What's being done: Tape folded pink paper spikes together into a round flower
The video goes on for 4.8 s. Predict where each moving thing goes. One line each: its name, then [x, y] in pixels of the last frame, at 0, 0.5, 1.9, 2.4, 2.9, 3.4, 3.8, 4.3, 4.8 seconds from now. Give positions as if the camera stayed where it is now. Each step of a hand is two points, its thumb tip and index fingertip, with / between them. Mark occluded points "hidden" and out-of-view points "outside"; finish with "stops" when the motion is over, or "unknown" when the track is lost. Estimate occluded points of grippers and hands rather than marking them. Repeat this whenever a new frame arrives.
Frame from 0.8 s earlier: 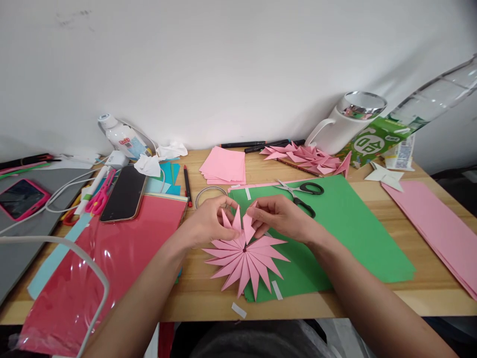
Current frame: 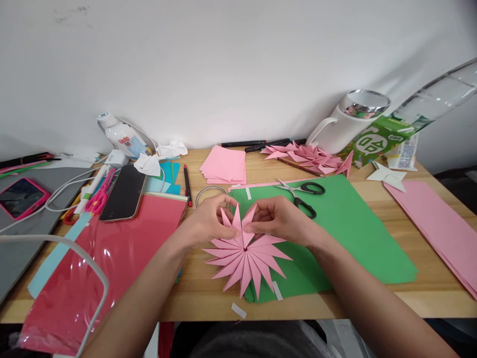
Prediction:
left hand: [238, 236]/[239, 208] [237, 234]/[238, 209] [238, 234]/[238, 207] [237, 233]/[238, 207] [238, 234]/[238, 207] [239, 231]/[237, 207] [243, 228]/[238, 206] [243, 227]/[237, 205] [246, 235]/[245, 207]
right hand: [244, 234]/[252, 228] [240, 228]/[252, 225] [242, 216]/[251, 225] [239, 219]/[251, 222] [241, 237]/[251, 226] [239, 234]/[243, 218] [240, 234]/[239, 209] [243, 238]/[244, 229] [242, 248]/[242, 235]

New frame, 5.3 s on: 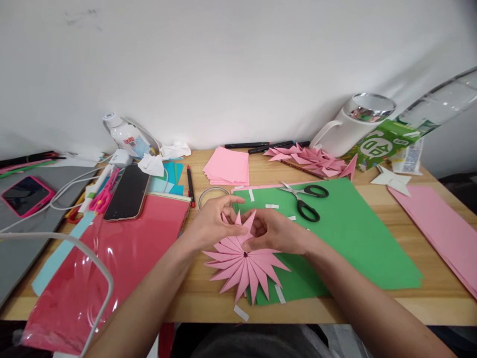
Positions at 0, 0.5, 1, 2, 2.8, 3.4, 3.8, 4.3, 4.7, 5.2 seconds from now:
pink paper spike flower: [245, 255] [242, 228] [248, 226] [247, 222] [257, 226] stops
left hand: [254, 231]/[246, 204] [240, 207]/[231, 194] [247, 218]/[238, 205] [241, 208]/[232, 206] [235, 198]/[233, 189] [230, 196]/[232, 190] stops
right hand: [242, 252]/[246, 234] [260, 223]/[251, 208] [256, 205]/[255, 207] [266, 226]/[260, 201] [279, 193]/[283, 204] [281, 194]/[274, 202] [281, 201]/[281, 216] [278, 214]/[294, 232] [273, 228]/[289, 245] [267, 240]/[277, 255]

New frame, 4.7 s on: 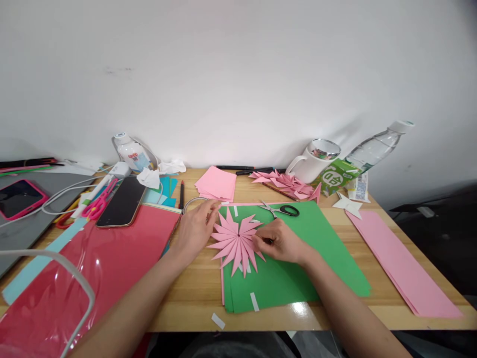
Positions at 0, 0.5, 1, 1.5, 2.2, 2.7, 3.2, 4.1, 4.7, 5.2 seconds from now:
left hand: [215, 209]/[219, 204] [215, 209]/[219, 203] [215, 210]/[220, 204] [215, 210]/[220, 205] [214, 211]/[220, 205] [214, 211]/[221, 206] [215, 211]/[221, 205] [240, 256]/[243, 217] [239, 259]/[241, 227] [227, 246]/[238, 230]
right hand: [251, 239]/[265, 256] [246, 250]/[254, 264] [240, 258]/[241, 267] [237, 253]/[227, 257] [236, 245]/[224, 244] [239, 239]/[226, 236] [246, 230]/[233, 227] [252, 234]/[245, 216] [250, 255]/[243, 227] [250, 263]/[239, 231]

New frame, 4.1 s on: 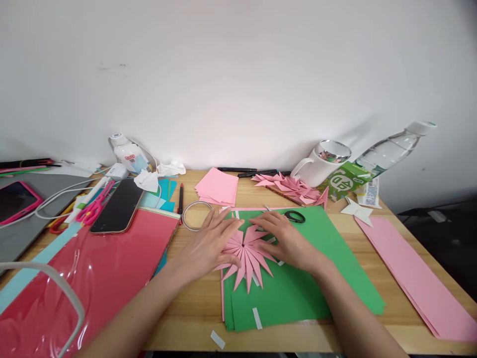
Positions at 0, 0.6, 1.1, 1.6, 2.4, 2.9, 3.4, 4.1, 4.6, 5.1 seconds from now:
left hand: [242, 267]/[245, 224] [241, 270]/[243, 235] [228, 255]/[240, 237] [234, 253]/[241, 237] [233, 247]/[240, 235] [233, 247]/[239, 236] [234, 247]/[239, 235] [233, 252]/[241, 248] [233, 252]/[242, 248] [237, 257]/[240, 245]
right hand: [255, 243]/[247, 222] [253, 266]/[245, 235] [253, 275]/[241, 240] [240, 269]/[239, 233] [234, 263]/[241, 239] [233, 262]/[241, 241] [233, 262]/[241, 243] [243, 253]/[242, 240] [242, 252]/[243, 240] [243, 253]/[244, 236]

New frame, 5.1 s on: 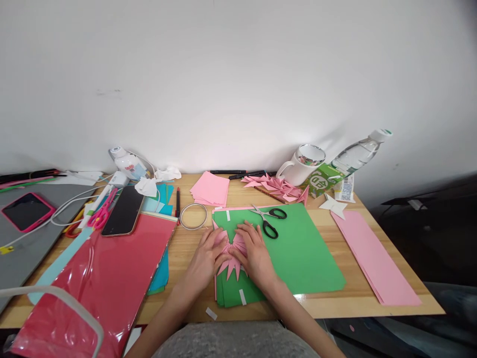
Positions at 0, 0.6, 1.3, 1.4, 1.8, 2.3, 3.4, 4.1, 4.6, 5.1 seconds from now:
pink paper spike flower: [230, 246] [231, 247] [232, 246] [233, 246] [233, 245] [234, 245] [236, 240] [243, 228] [244, 232] [244, 234]
left hand: [228, 251]/[231, 240] [227, 252]/[232, 237] [221, 255]/[237, 245] [221, 255]/[238, 245] [229, 258]/[242, 251] [230, 258]/[241, 256] [225, 233]/[225, 235] [240, 243]/[235, 233] [244, 246]/[242, 238] [235, 240]/[237, 239]
right hand: [233, 247]/[234, 233] [239, 251]/[236, 244] [244, 256]/[238, 241] [244, 256]/[238, 241] [246, 251]/[243, 238] [247, 249]/[244, 246] [241, 245]/[247, 242] [250, 228]/[247, 222] [251, 230]/[249, 228] [251, 233]/[248, 229]

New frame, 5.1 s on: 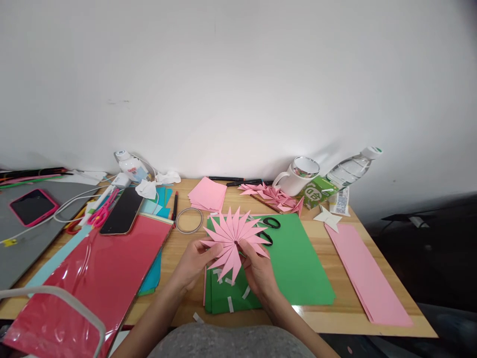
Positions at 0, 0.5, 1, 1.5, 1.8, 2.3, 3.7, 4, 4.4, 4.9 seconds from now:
pink paper spike flower: [235, 242] [244, 234] [247, 235] [248, 235] [250, 234] [250, 234] [242, 246] [239, 249] [233, 254] [216, 263]
left hand: [225, 246]/[228, 246] [226, 250]/[214, 230] [229, 258]/[232, 244] [226, 257]/[235, 247] [230, 264]/[239, 258] [226, 256]/[231, 246] [221, 241]/[226, 228] [224, 246]/[229, 228] [228, 251]/[231, 232] [222, 264]/[225, 242]
right hand: [242, 240]/[240, 237] [250, 234]/[248, 231] [253, 233]/[251, 230] [253, 234]/[252, 231] [256, 233]/[254, 231] [256, 233]/[254, 228] [247, 242]/[245, 237] [243, 245]/[241, 237] [237, 250]/[234, 243] [217, 259]/[218, 251]

